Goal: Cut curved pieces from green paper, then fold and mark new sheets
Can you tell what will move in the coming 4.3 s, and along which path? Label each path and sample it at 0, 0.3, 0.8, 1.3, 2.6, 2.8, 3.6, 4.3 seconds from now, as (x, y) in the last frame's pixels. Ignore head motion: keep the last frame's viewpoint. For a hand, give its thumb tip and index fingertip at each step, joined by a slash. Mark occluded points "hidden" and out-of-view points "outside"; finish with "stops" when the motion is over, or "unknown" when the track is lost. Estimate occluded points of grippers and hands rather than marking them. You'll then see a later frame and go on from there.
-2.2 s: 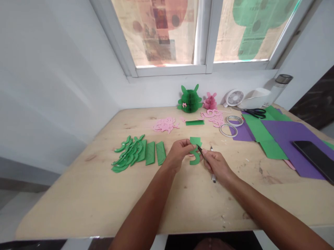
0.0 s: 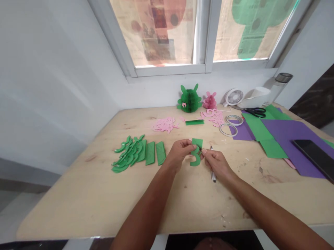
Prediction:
right hand: (202, 149)/(201, 161) (202, 149)/(201, 161) (202, 149)/(201, 161) (202, 149)/(202, 161) (203, 148)/(209, 164) (203, 148)/(210, 164) (205, 147)/(210, 162) (204, 148)/(207, 161)

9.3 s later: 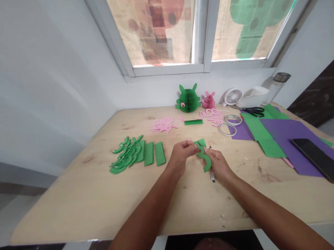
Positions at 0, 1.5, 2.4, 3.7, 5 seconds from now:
curved green paper piece: (202, 153) (197, 158) (198, 153) (196, 156) (196, 157)

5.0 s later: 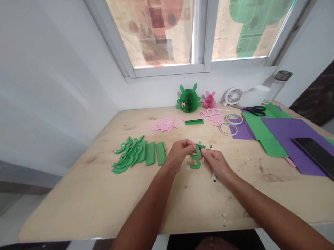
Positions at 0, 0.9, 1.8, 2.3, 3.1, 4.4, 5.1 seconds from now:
curved green paper piece: (197, 156) (196, 156) (201, 156) (204, 154) (204, 152) (199, 150) (198, 150)
small black thread snips: (201, 149) (201, 149) (208, 148) (213, 146) (215, 144) (205, 147) (202, 148)
left hand: (199, 147)/(196, 149) (199, 147)/(196, 150) (200, 145)/(197, 147) (205, 150)/(203, 150) (205, 150)/(201, 151) (200, 144)/(195, 147) (199, 144)/(196, 147)
right hand: (201, 149)/(205, 163) (201, 148)/(204, 162) (201, 152)/(201, 153) (204, 149)/(205, 152) (208, 145)/(208, 150) (207, 145)/(204, 157) (204, 147)/(209, 162)

